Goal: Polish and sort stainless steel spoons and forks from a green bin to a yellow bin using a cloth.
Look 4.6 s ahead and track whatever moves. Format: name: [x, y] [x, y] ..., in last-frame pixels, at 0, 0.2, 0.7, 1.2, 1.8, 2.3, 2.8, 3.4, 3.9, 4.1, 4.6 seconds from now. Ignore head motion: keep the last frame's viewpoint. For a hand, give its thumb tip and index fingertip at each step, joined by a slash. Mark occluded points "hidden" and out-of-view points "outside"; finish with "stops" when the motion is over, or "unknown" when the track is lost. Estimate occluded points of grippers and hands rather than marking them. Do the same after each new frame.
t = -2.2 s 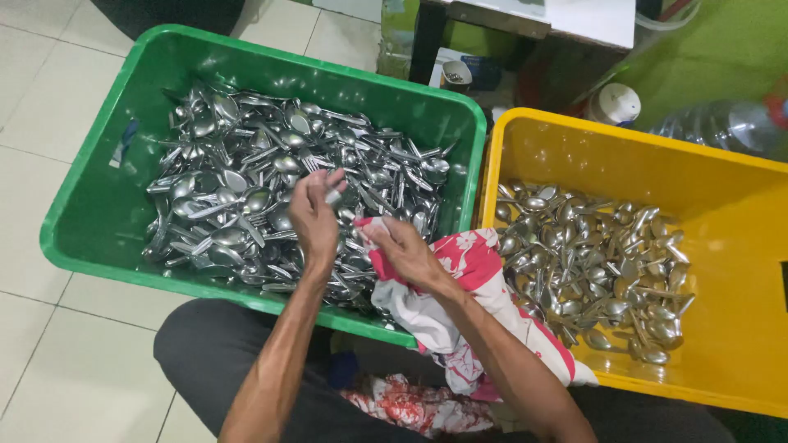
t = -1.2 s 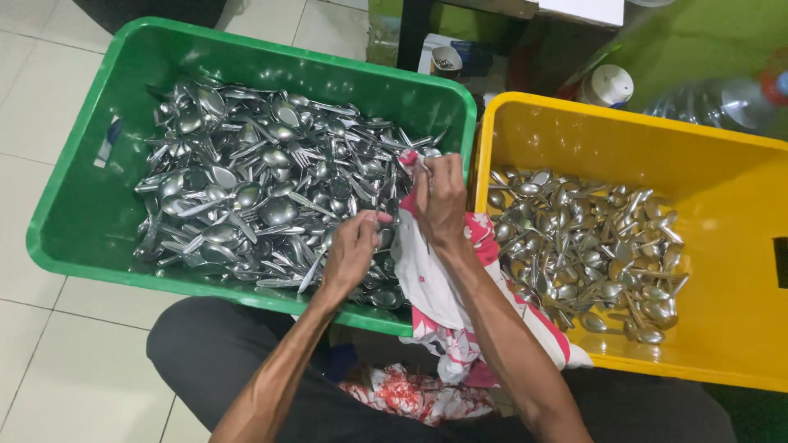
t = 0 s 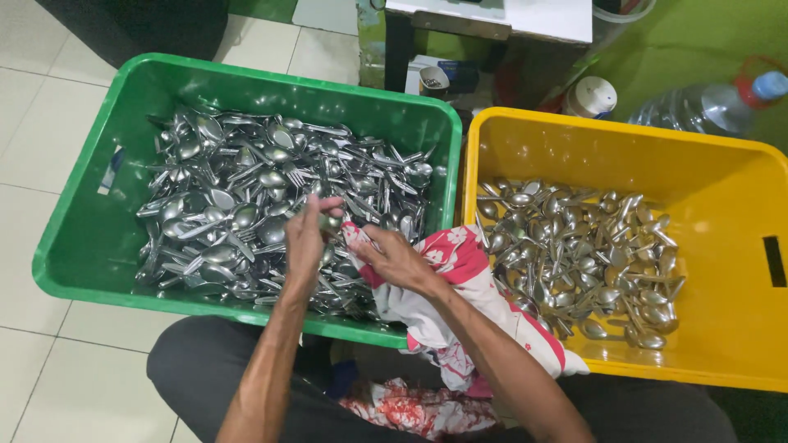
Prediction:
pink and white floral cloth: [458, 295] [467, 290] [470, 290] [474, 290] [472, 288] [439, 286] [444, 281] [450, 287] [441, 273] [441, 281] [440, 292]
steel spoon: [332, 224] [284, 202] hidden hidden hidden hidden hidden hidden hidden hidden hidden
steel spoon: hidden hidden hidden hidden [360, 216] [353, 192] [363, 208] [367, 221] [363, 206] [361, 206] [327, 191]
left hand: [310, 194]/[337, 203] [212, 157]/[248, 158] [372, 151]/[373, 143] [376, 175]/[375, 174] [359, 171]/[352, 180] [334, 215]/[337, 235] [355, 221]/[358, 239] [364, 226]/[365, 244] [339, 221]/[344, 239] [343, 217]/[347, 238] [336, 200]/[336, 192]
right hand: [354, 250]/[361, 255] [364, 266]/[368, 259] [369, 278]/[372, 269] [364, 277]/[365, 271] [375, 256]/[367, 239] [388, 181]/[378, 170] [370, 201]/[365, 189] [376, 219]/[373, 206] [414, 170]/[420, 178] [387, 200]/[388, 195] [370, 210]/[366, 202]

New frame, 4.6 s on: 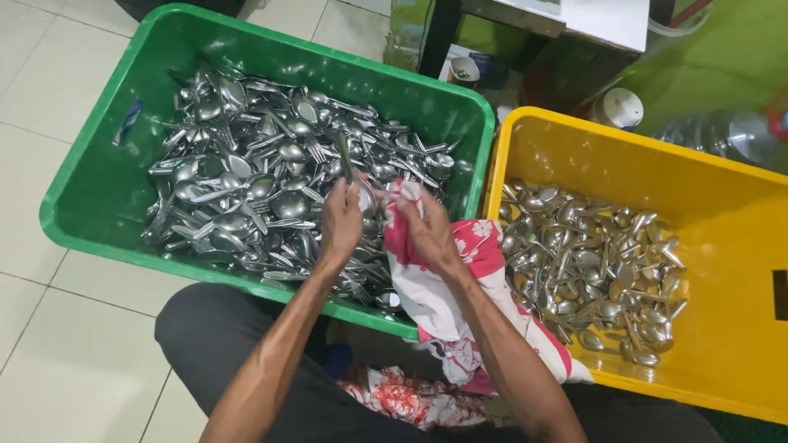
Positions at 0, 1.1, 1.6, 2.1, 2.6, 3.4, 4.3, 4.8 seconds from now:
steel spoon: [353, 178] [390, 189] [380, 209] [397, 197] [379, 200] [370, 179] [392, 197] [399, 206]
left hand: [363, 188]/[361, 180] [379, 210]/[380, 192] [384, 225]/[386, 199] [375, 222]/[382, 203] [369, 217]/[371, 198] [398, 194]/[393, 196] [387, 207]/[390, 229] [392, 225]/[386, 222]
right hand: [396, 203]/[391, 194] [432, 176]/[433, 166] [397, 198]/[389, 183] [422, 180]/[414, 171] [411, 199]/[415, 206] [402, 188]/[400, 186] [407, 188]/[406, 175] [412, 178]/[409, 175]

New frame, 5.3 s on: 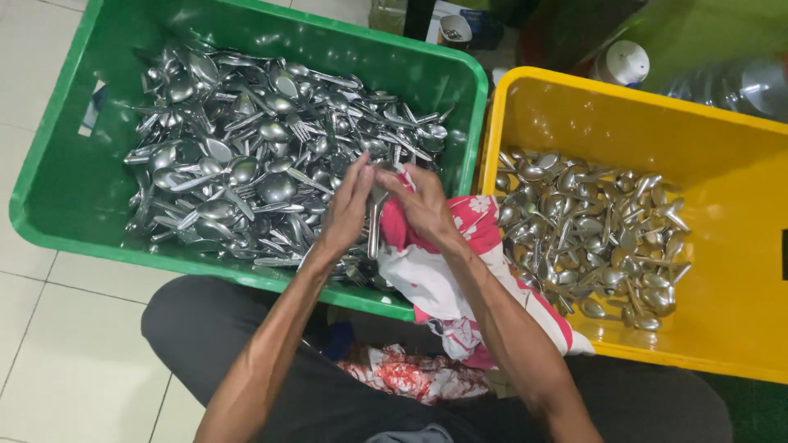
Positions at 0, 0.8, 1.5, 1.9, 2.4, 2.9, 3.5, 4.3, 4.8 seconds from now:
pink and white floral cloth: [458, 271] [457, 273] [447, 274] [465, 280] [473, 278] [468, 276] [464, 273] [466, 269] [473, 276]
steel spoon: [374, 215] [361, 227] [354, 193] [326, 190] hidden hidden hidden hidden hidden
steel spoon: hidden hidden hidden hidden hidden hidden [353, 178] [355, 180] [337, 186]
left hand: [369, 168]/[368, 155] [345, 168]/[369, 166] [339, 147]/[355, 148] [279, 138]/[293, 133] [389, 106]/[387, 93] [336, 174]/[336, 167] [353, 182]/[356, 185] [353, 181]/[358, 185] [336, 183]/[343, 186]
right hand: [374, 179]/[386, 191] [370, 184]/[361, 179] [379, 193]/[368, 185] [370, 212]/[366, 228] [363, 251]/[352, 242] [363, 217]/[371, 212] [388, 186]/[389, 180] [409, 175]/[408, 158] [374, 203]/[364, 178]

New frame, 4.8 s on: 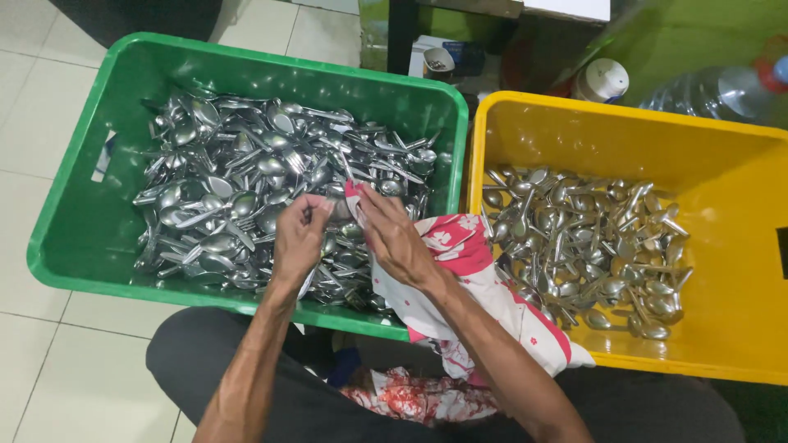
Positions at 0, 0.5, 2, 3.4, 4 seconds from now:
pink and white floral cloth: [465, 289] [451, 289] [449, 283] [449, 298] [454, 286]
steel spoon: [330, 210] [316, 203] [391, 154] [338, 215] [350, 224]
left hand: [329, 208]/[336, 210] [307, 201]/[312, 205] [394, 250]/[387, 240] [291, 163]/[326, 151] [333, 178]/[380, 182]
right hand: [366, 224]/[355, 201] [378, 216]/[373, 204] [392, 197]/[388, 201] [366, 239]/[359, 242] [350, 205]/[350, 204]

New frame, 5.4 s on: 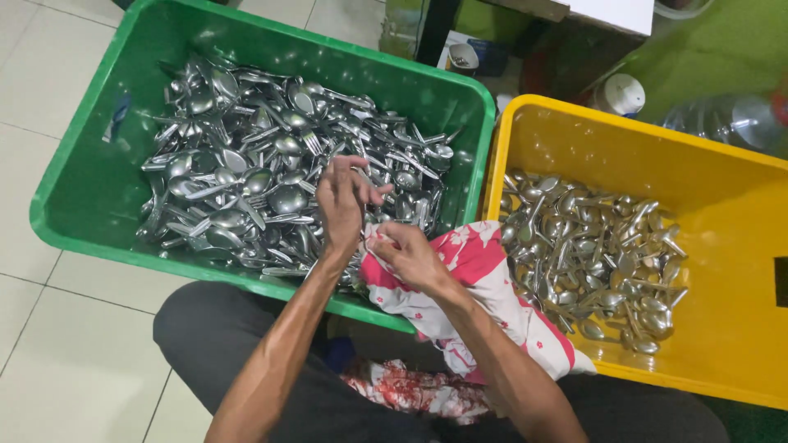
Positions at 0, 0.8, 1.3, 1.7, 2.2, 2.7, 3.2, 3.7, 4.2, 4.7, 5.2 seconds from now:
pink and white floral cloth: [474, 295] [474, 295] [468, 291] [470, 297] [482, 294] [460, 300] [479, 300] [463, 278] [467, 272] [464, 285] [482, 294]
steel spoon: [366, 209] [357, 191] [383, 224] [370, 211] [375, 221] [389, 223] [375, 212] [399, 211] [372, 222] [393, 220] [381, 224]
left hand: [336, 159]/[366, 164] [338, 159]/[364, 148] [380, 194]/[393, 227] [354, 177]/[380, 187] [363, 175]/[392, 168] [359, 174]/[387, 176] [356, 164]/[375, 163] [415, 201]/[423, 194] [391, 183]/[398, 187] [429, 218]/[429, 215] [362, 165]/[411, 176]
right hand: [373, 249]/[374, 251] [389, 230]/[387, 228] [395, 187]/[391, 186] [383, 221]/[383, 209] [381, 207]/[371, 201] [415, 212]/[403, 217] [391, 237]/[398, 267] [447, 203]/[449, 178] [497, 188]/[485, 181] [431, 222]/[445, 182] [404, 227]/[404, 211]

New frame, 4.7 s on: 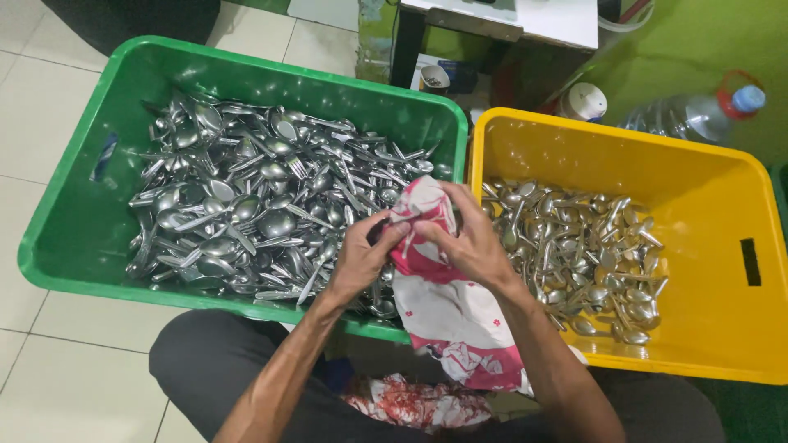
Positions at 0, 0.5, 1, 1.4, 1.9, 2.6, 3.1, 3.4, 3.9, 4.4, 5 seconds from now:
pink and white floral cloth: [449, 289] [468, 297] [469, 299] [469, 308] [477, 298] [463, 294] [473, 306] [453, 295] [451, 283] [452, 281] [455, 274]
steel spoon: [377, 231] [366, 236] [363, 233] [363, 223] [356, 211] [343, 207] hidden hidden hidden hidden hidden
steel utensil: hidden hidden hidden hidden hidden hidden hidden hidden hidden [288, 162] [323, 170]
left hand: [411, 227]/[412, 225] [343, 180]/[392, 188] [344, 195]/[370, 198] [341, 195]/[352, 183] [340, 191]/[336, 186] [335, 200]/[356, 202] [422, 210]/[410, 184] [370, 224]/[378, 215] [386, 292]/[391, 276] [326, 170]/[322, 181] [346, 180]/[340, 185]
right hand: [413, 230]/[424, 192] [388, 237]/[387, 222] [370, 257]/[366, 254] [386, 254]/[399, 256] [374, 237]/[385, 222] [393, 215]/[396, 210] [399, 211]/[397, 212] [378, 238]/[392, 225] [443, 179]/[434, 172] [443, 184]/[434, 177] [436, 177]/[429, 179]

